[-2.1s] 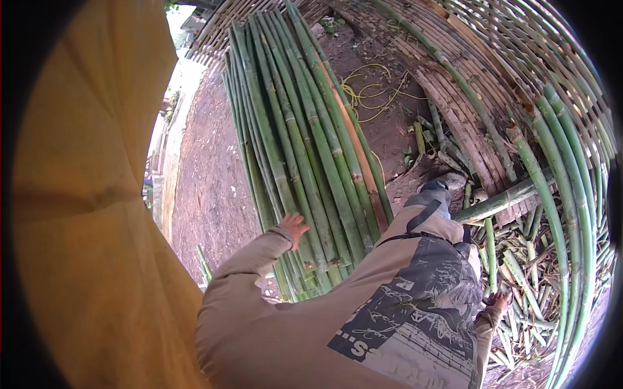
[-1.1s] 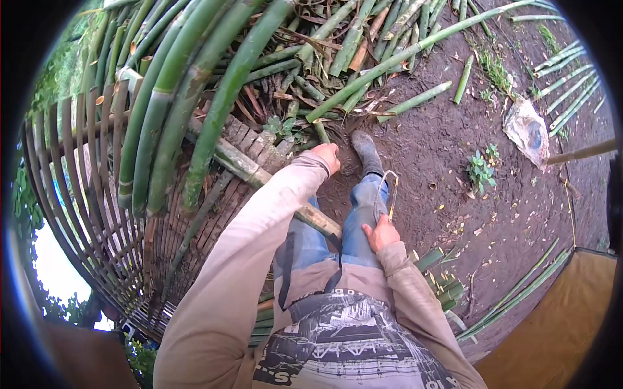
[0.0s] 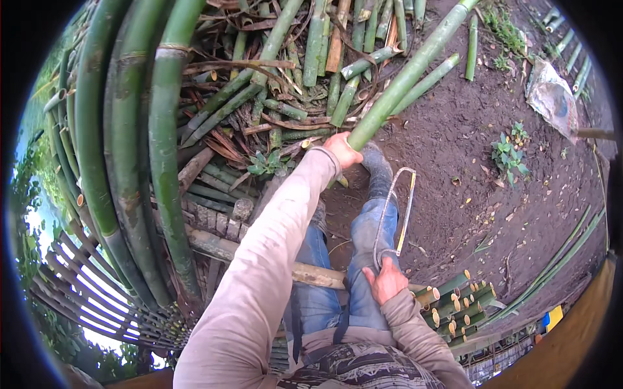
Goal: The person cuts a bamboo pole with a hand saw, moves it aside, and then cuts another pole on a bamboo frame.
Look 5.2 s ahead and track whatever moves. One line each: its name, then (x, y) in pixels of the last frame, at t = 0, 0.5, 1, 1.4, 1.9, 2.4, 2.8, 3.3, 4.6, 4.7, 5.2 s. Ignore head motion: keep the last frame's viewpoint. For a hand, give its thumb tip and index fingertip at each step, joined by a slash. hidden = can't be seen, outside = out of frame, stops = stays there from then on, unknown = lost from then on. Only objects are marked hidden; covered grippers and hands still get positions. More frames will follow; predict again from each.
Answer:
metal bow hand saw: (394, 219) (422, 173) (349, 213) (338, 301) (482, 189) (389, 253) (313, 291) (442, 204) (355, 341) (322, 373) (231, 356)
slender yellow-green bamboo pole: (414, 70) (305, 356) (302, 247) (352, 183) (279, 334) (285, 277) (274, 268) (265, 285) (243, 284) (241, 286) (238, 272)
left hand: (359, 158)/(352, 141) (238, 375)/(234, 358) (242, 376)/(227, 354) (369, 239)/(339, 203) (284, 334)/(276, 319) (277, 308)/(271, 299) (288, 307)/(265, 287) (280, 286)/(274, 276) (252, 270)/(250, 264) (254, 274)/(245, 263) (248, 258)/(242, 247)
right hand: (367, 273)/(385, 266) (446, 161)/(426, 172) (320, 205)/(331, 198) (323, 295)/(317, 295) (512, 167)/(507, 141) (445, 141)/(435, 136) (298, 283)/(298, 269) (464, 170)/(438, 153) (368, 353)/(378, 353) (344, 387)/(350, 379) (263, 381)/(272, 376)

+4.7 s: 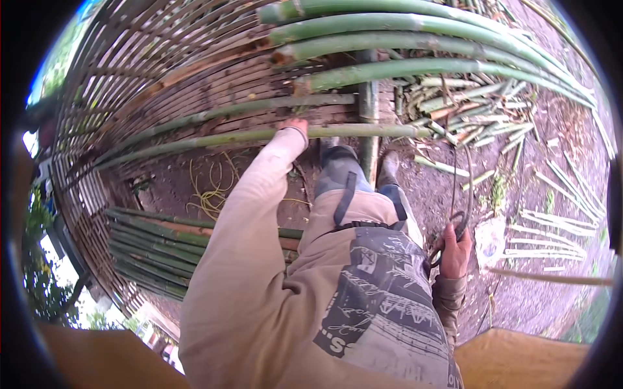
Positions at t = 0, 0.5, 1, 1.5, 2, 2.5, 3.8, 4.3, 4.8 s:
metal bow hand saw: (460, 199) (377, 150) (370, 143) (365, 147) (417, 158) (432, 172) (427, 161) (423, 137) (427, 138)
slender yellow-green bamboo pole: (263, 135) (274, 125) (270, 120) (264, 120) (286, 133) (311, 138) stops
left hand: (302, 138)/(302, 125) (336, 125)/(338, 116) (342, 122)/(339, 112) (342, 122)/(339, 112) (362, 140)/(362, 127) (395, 143)/(394, 132) (392, 148)/(390, 139) (395, 150)/(395, 140) (396, 152)/(394, 143)
right hand: (451, 226)/(448, 226) (379, 197)/(384, 200) (363, 187)/(371, 192) (359, 191)/(368, 194) (410, 224)/(409, 227) (425, 218)/(426, 224) (426, 198)/(425, 206) (422, 170)/(423, 177) (425, 166)/(423, 177)

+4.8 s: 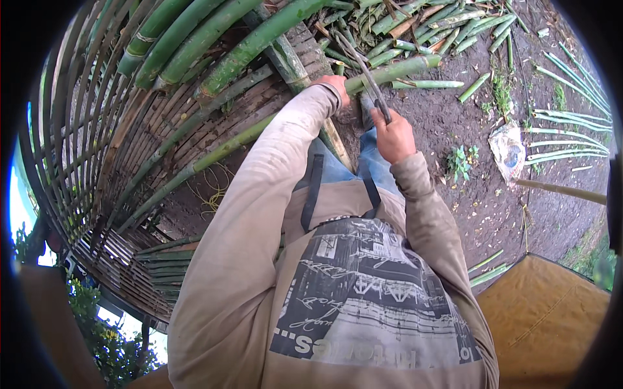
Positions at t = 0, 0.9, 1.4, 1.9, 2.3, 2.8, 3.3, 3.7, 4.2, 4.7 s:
metal bow hand saw: (363, 74) (375, 111) (372, 103) (370, 93) (358, 82) (354, 74) (358, 61) (363, 88) (367, 83) (445, 125)
slender yellow-green bamboo pole: (253, 132) (255, 140) (255, 136) (254, 136) (249, 144) (246, 140) (245, 138) (244, 143) (246, 146) (218, 157)
short green bamboo offcut: (404, 68) (397, 77) (399, 77) (401, 79) (401, 82) (396, 78) (403, 79) (396, 79) (402, 71) hidden
left hand: (346, 99)/(342, 88) (336, 100)/(336, 96) (340, 103)/(336, 94) (342, 102)/(338, 95) (340, 117)/(342, 113) (342, 103)/(339, 92) (349, 104)/(345, 93) (345, 103)/(341, 93) (347, 101)/(345, 92) (286, 113)/(269, 100)
right hand: (373, 110)/(380, 121) (396, 175)/(396, 179) (386, 159)/(387, 158) (382, 141)/(387, 147) (366, 125)/(374, 132) (363, 118)/(370, 124) (365, 105)/(373, 112) (374, 142)/(382, 148) (377, 143)/(385, 148) (441, 160)/(447, 165)

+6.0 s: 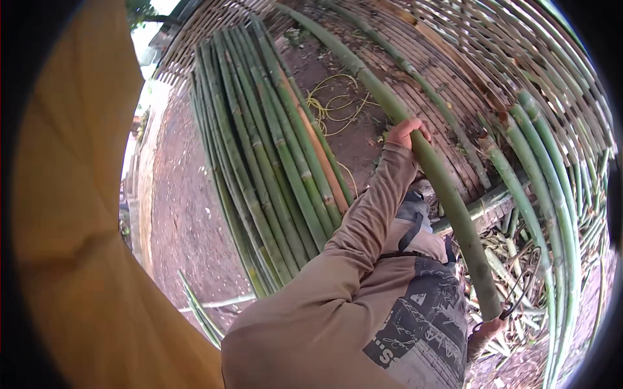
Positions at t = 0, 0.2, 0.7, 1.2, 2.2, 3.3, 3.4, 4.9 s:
metal bow hand saw: (520, 284) (521, 279) (508, 277) (509, 271) (491, 292) (502, 315) (503, 316) (494, 302)
slender yellow-green bamboo pole: (404, 119) (380, 128) (269, 126) (257, 198) hidden hidden hidden hidden
long green bamboo pole: (540, 243) (540, 243) (540, 243) (540, 243) (540, 243) (494, 258) (491, 257) (463, 238)
left hand: (418, 123)/(419, 127) (389, 126)/(394, 132) (272, 115)/(276, 119) (277, 223)/(262, 214) (456, 178)/(465, 163) (281, 74)/(291, 62) (269, 68)/(277, 57) (349, 152)/(369, 142)
right hand: (504, 304)/(499, 308) (509, 296)/(504, 301) (496, 292)/(500, 288) (508, 277)/(497, 289) (470, 307)/(467, 312) (515, 330)/(504, 321) (520, 327)/(509, 318) (507, 316)/(493, 306)

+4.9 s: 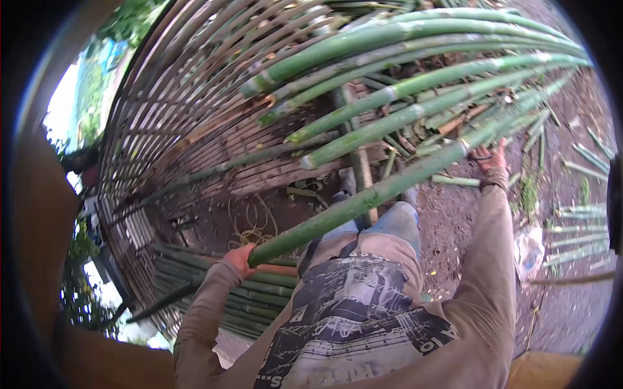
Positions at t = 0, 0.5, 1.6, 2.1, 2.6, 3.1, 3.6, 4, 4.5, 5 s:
metal bow hand saw: (484, 148) (470, 167) (435, 211) (462, 188) (457, 161) (456, 137) (436, 191) (339, 169) (331, 174) (331, 172)
long green bamboo pole: (375, 194) (305, 220) (341, 191) (371, 184) (375, 162) (355, 144) (349, 145) (354, 152) stops
pale green bamboo pole: (438, 103) (438, 103) (438, 103) (438, 103) (431, 95) (389, 94) stops
green bamboo pole with jagged tip: (428, 81) (428, 81) (428, 81) (428, 81) (421, 79) (374, 80) stops
left hand: (257, 269)/(256, 249) (233, 255)/(235, 239) (404, 199)/(407, 184) (390, 195)/(396, 180) (319, 143)/(327, 115) (335, 157)/(333, 138) (339, 156)/(340, 137) (342, 156)/(344, 144) stops
right hand: (503, 139)/(490, 147) (478, 144)/(473, 147) (444, 194)/(439, 189) (472, 180)/(470, 177) (465, 148)/(464, 150) (465, 124)/(463, 126) (445, 237)/(439, 241) (332, 221)/(340, 230) (320, 222)/(331, 230) (318, 221)/(329, 229)

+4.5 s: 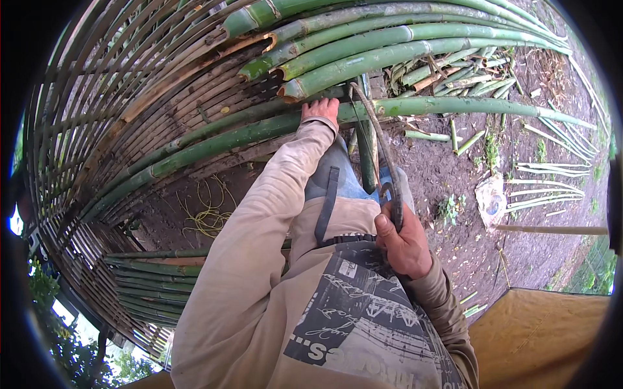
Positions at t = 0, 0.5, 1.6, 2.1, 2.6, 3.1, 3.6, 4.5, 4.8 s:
metal bow hand saw: (376, 151) (374, 148) (446, 161) (445, 160) (445, 168) (447, 172) (443, 166) (426, 111) (430, 125)
long green bamboo pole: (341, 113) (340, 112) (388, 137) (384, 136) (382, 135) (385, 133) (383, 132) (378, 134) (384, 133)
left hand: (330, 119)/(332, 105) (330, 124)/(331, 103) (392, 143)/(391, 128) (393, 143)/(389, 129) (391, 144)/(384, 129) (393, 144)/(386, 127) (394, 146)/(386, 128) (387, 145)/(386, 123) (383, 132)/(384, 127)
right hand: (379, 216)/(384, 221) (375, 215)/(382, 220) (451, 204)/(451, 209) (456, 202)/(453, 209) (457, 214)/(454, 212) (458, 220)/(454, 214) (455, 216)/(454, 218) (429, 149)/(424, 154) (436, 159)/(432, 164)

